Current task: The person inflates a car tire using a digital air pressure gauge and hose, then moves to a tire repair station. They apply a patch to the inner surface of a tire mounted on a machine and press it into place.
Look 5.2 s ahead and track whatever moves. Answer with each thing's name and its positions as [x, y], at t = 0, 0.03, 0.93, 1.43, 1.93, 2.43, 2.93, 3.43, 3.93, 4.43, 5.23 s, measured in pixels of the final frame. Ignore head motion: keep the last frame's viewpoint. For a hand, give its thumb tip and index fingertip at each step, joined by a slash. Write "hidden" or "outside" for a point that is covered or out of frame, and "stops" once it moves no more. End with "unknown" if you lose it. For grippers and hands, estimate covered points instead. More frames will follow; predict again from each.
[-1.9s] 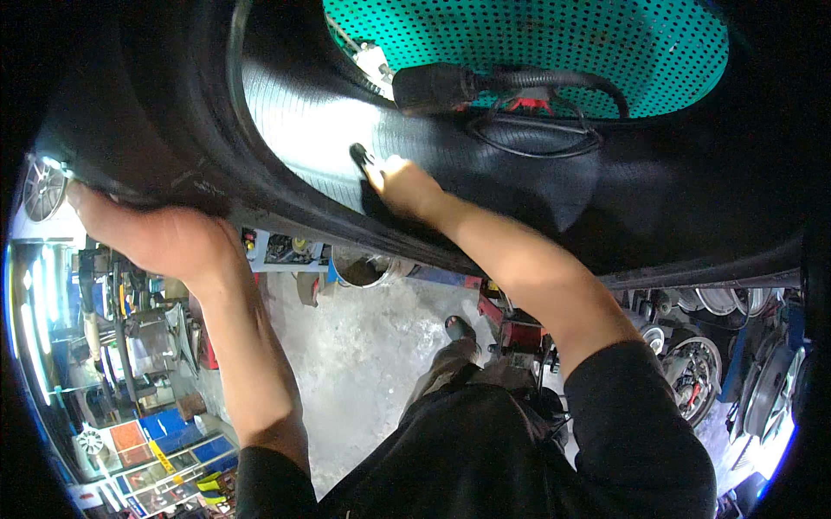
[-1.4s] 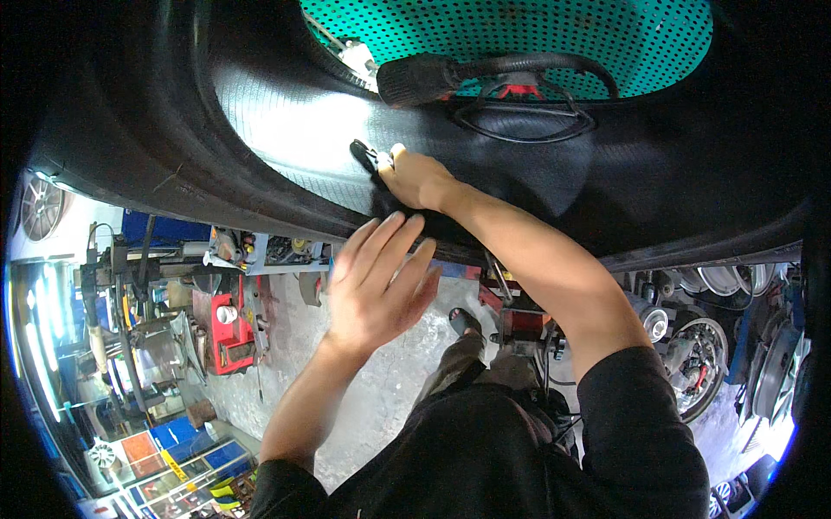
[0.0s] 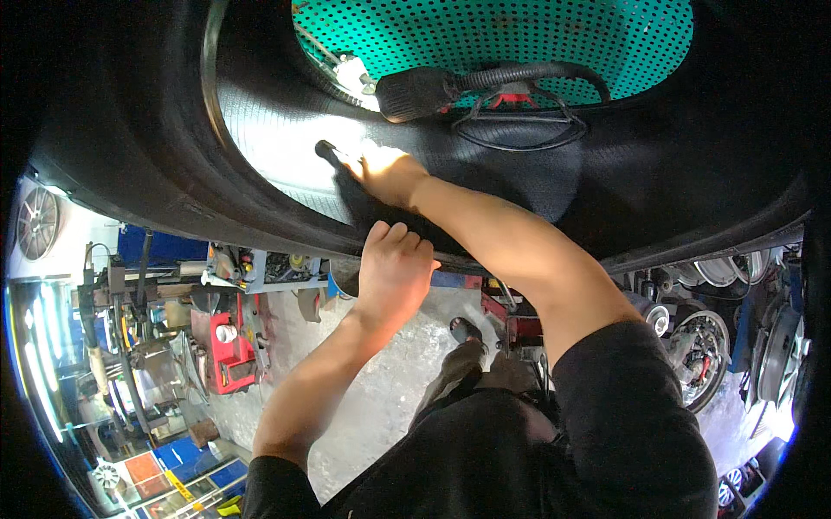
black-handled patch roller: [345, 158] [358, 168] [351, 159] [366, 154] [363, 148] [366, 149] [388, 151] [391, 163] [342, 148] [365, 164] [358, 159]
right hand: [362, 173]/[375, 168] [362, 172]/[375, 167] [364, 168]/[380, 153] [370, 166]/[384, 145] [376, 162]/[376, 149] [374, 151]/[378, 143] [385, 156]/[375, 142] [385, 167]/[406, 158] [358, 170]/[377, 154] [364, 166]/[383, 155] [374, 179]/[370, 167]

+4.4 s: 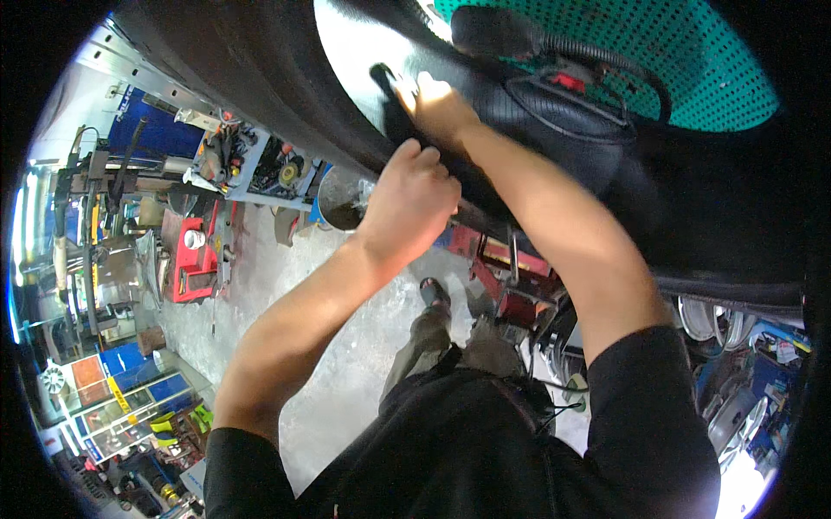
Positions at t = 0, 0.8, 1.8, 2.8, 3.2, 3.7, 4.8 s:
black-handled patch roller: [400, 90] [392, 83] [402, 75] [383, 55] [539, 154] [550, 260] [498, 175]
left hand: [451, 212]/[439, 205] [451, 210]/[439, 203] [453, 211]/[442, 204] [451, 215]/[437, 206] [459, 195]/[442, 184] [443, 175]/[438, 161] [476, 145]/[481, 141]
right hand: [399, 89]/[421, 86] [403, 108]/[401, 95] [412, 108]/[413, 97] [387, 72]/[400, 62] [516, 170]/[554, 166] [520, 274]/[554, 274] [478, 191]/[512, 175]

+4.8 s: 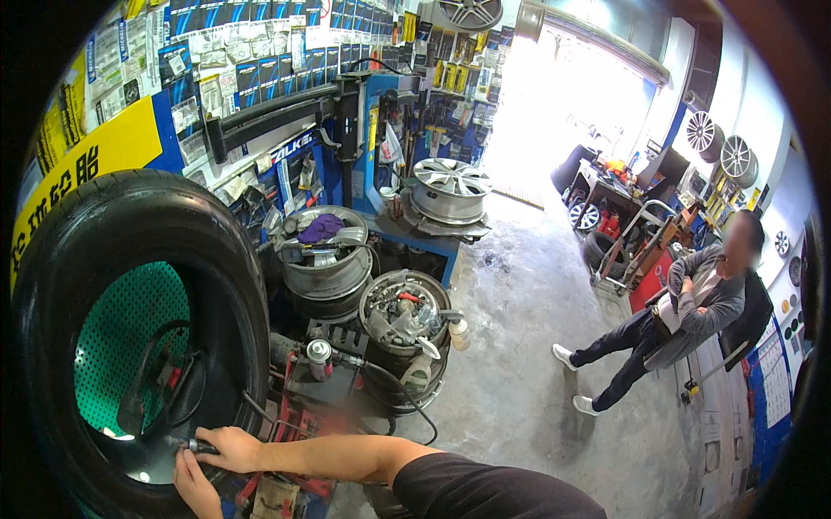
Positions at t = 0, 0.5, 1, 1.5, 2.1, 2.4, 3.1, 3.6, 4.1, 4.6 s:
black car tire: [140, 344] [140, 344] [140, 344] [134, 353] [125, 366] [123, 364] [115, 360] [128, 379] [141, 384] [139, 379]
black-handled patch roller: [201, 446] [169, 472] [190, 471] [143, 465] [62, 440] [62, 430] [59, 435] [69, 432] [70, 427] [147, 458]
black metal tire spreader hook: [187, 393] [187, 393] [193, 395] [192, 390] [208, 396] [194, 398] [158, 373] [130, 350] stops
black metal tire spreader hook: [258, 410] [258, 410] [258, 410] [258, 410] [258, 410] [258, 410] [258, 410] [219, 429] [331, 475] [326, 457]
left hand: [183, 452]/[188, 450] [174, 460]/[184, 461] [192, 464]/[192, 469] unknown
right hand: [205, 460]/[200, 439] [223, 462]/[211, 440] [215, 423]/[214, 402] [209, 401]/[204, 386] [229, 364]/[234, 365] [211, 353]/[217, 359] [168, 301]/[151, 311] [202, 426]/[225, 419] [356, 439]/[360, 452] [284, 354]/[271, 376]

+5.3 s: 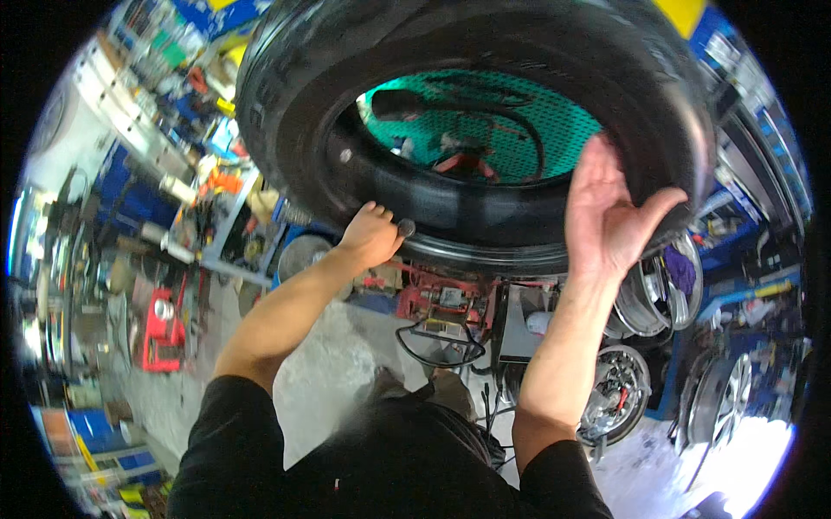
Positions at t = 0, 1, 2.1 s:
black-handled patch roller: [401, 231] [479, 243] [429, 255]
left hand: [400, 241]/[384, 237] [487, 250]/[466, 257] [433, 206]/[439, 239]
right hand: [682, 204]/[625, 139] [555, 5]/[481, 21] [425, 131]/[446, 121]

